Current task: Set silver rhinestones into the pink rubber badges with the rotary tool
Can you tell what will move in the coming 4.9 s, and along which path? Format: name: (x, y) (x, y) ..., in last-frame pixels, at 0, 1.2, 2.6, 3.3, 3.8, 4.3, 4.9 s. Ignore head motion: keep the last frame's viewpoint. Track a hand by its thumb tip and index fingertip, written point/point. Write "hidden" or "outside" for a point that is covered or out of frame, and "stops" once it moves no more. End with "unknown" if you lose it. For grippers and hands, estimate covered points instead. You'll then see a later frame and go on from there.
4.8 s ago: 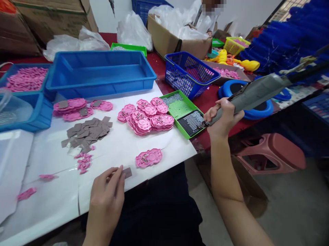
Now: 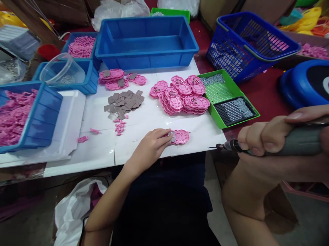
gray electric screwdriver: (301, 141) (275, 121) hidden (247, 128) (244, 126) (244, 126) outside
pink oval badge: (176, 137) (194, 138) (189, 139) (191, 140) (191, 140) (191, 141) (193, 140)
small gray rectangular plate: (172, 137) (191, 139) stops
left hand: (171, 142)/(176, 137) (188, 146)/(196, 141) (189, 145)/(195, 142) (192, 147)/(194, 143) (192, 147)/(194, 143) (190, 146)/(195, 143) (188, 148)/(196, 142)
right hand: outside/(303, 119) (242, 122)/(235, 122) unknown

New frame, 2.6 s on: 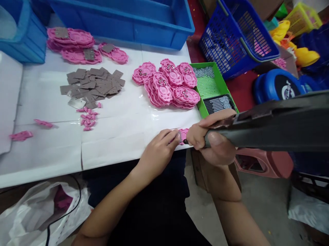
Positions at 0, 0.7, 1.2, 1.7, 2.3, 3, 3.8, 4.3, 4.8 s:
gray electric screwdriver: hidden (258, 136) (255, 133) (253, 132) outside outside (325, 111) (285, 100) (268, 104)

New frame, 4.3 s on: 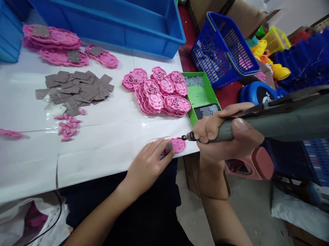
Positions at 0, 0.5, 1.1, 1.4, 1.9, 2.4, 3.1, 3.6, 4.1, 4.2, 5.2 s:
gray electric screwdriver: (267, 122) (252, 125) (240, 114) (239, 116) (328, 112) (303, 99) (311, 105) (279, 140) (262, 140) (263, 138) (270, 154)
pink oval badge: (173, 146) (173, 147) (173, 147) (173, 147) (171, 145) (168, 146) (174, 137) (173, 138) stops
small gray rectangular plate: (168, 147) (169, 147) (169, 147) (169, 147) (168, 149) (165, 152) (176, 143) (176, 143) (175, 143) (175, 143) hidden
left hand: (168, 155)/(175, 150) (168, 156)/(175, 150) (169, 156)/(175, 150) (169, 156)/(174, 150) (172, 157)/(176, 148) (168, 156)/(174, 154) (178, 147)/(180, 143) (177, 146)/(180, 143) (175, 146)/(179, 144) (176, 145)/(179, 145) (179, 146)/(178, 148)
right hand: (236, 119)/(225, 118) (213, 122)/(208, 125) (193, 122)/(192, 120) (191, 122)/(190, 120) (287, 105)/(277, 105) (262, 94)/(254, 100) (275, 99)/(262, 104) (239, 137)/(233, 133) (214, 139)/(215, 133) (210, 139)/(209, 131) (215, 144)/(216, 140)

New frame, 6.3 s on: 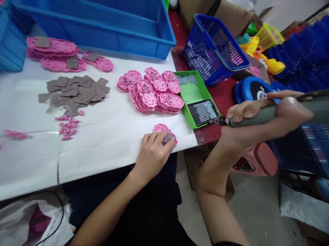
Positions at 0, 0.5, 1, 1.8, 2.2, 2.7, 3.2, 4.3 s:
gray electric screwdriver: (283, 111) (284, 75) (276, 75) (246, 132) (239, 127) (244, 123) (243, 130) (247, 126)
pink oval badge: (165, 135) (166, 135) (166, 135) (170, 143) (170, 143) (173, 143) stops
small gray rectangular plate: (168, 138) (170, 138) (170, 138) (173, 144) (173, 143) (175, 145) (174, 143) (174, 142)
left hand: (173, 144)/(174, 140) (174, 146)/(177, 139) (174, 144)/(176, 140) (177, 148)/(175, 141) (176, 147)/(175, 142) (177, 147)/(177, 138) stops
right hand: (286, 100)/(270, 100) (248, 76)/(243, 83) (246, 72)/(237, 84) (215, 131)/(210, 129) (200, 133)/(198, 130) (198, 127)/(197, 124) (203, 131)/(200, 126) (201, 120)/(202, 125)

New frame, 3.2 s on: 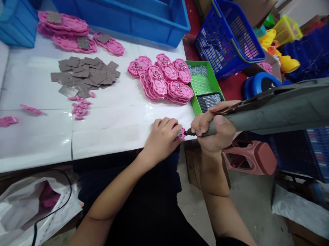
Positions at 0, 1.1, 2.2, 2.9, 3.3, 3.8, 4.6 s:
gray electric screwdriver: (262, 113) (265, 110) (266, 81) (298, 107) (297, 109) (302, 111) (319, 122)
pink oval badge: (178, 133) (179, 132) (179, 134) (179, 135) (179, 134) (178, 134) (136, 80)
left hand: (183, 136)/(181, 131) (184, 138)/(177, 129) (182, 136)/(179, 133) (180, 137)/(180, 133) (180, 136)/(179, 134) (173, 139)/(182, 138) (140, 82)/(144, 74)
right hand: (219, 114)/(214, 112) (216, 105)/(215, 111) (228, 83)/(215, 96) (271, 95)/(261, 104) (276, 101)/(264, 106) (275, 104)/(266, 107) (287, 117)/(281, 112)

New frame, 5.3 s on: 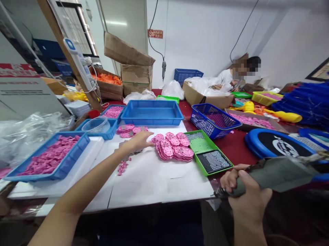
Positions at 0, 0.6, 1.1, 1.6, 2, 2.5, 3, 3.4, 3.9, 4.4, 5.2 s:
gray electric screwdriver: (270, 176) (268, 183) (266, 176) (265, 169) (258, 149) (252, 145) (258, 148) (227, 170) (215, 171) (205, 169) (197, 162)
pink oval badge: (157, 139) (149, 149) (165, 182) (165, 181) (165, 181) (165, 181) (165, 181) (165, 181) (165, 181) (170, 182) (176, 182)
small gray rectangular plate: hidden hidden hidden hidden (136, 157) (141, 186) (150, 191) (149, 198) (158, 183) (166, 183) (173, 182)
left hand: (153, 143)/(153, 135) (145, 157)/(150, 147) (156, 188)/(164, 176) (137, 155)/(139, 155) (139, 156)/(139, 156) (139, 190)/(154, 183) (148, 201)/(154, 189) (148, 203)/(149, 201) (161, 187)/(161, 181) (168, 189)/(171, 184) (171, 188)/(177, 182)
right hand: (237, 170)/(236, 169) (245, 178)/(244, 173) unknown

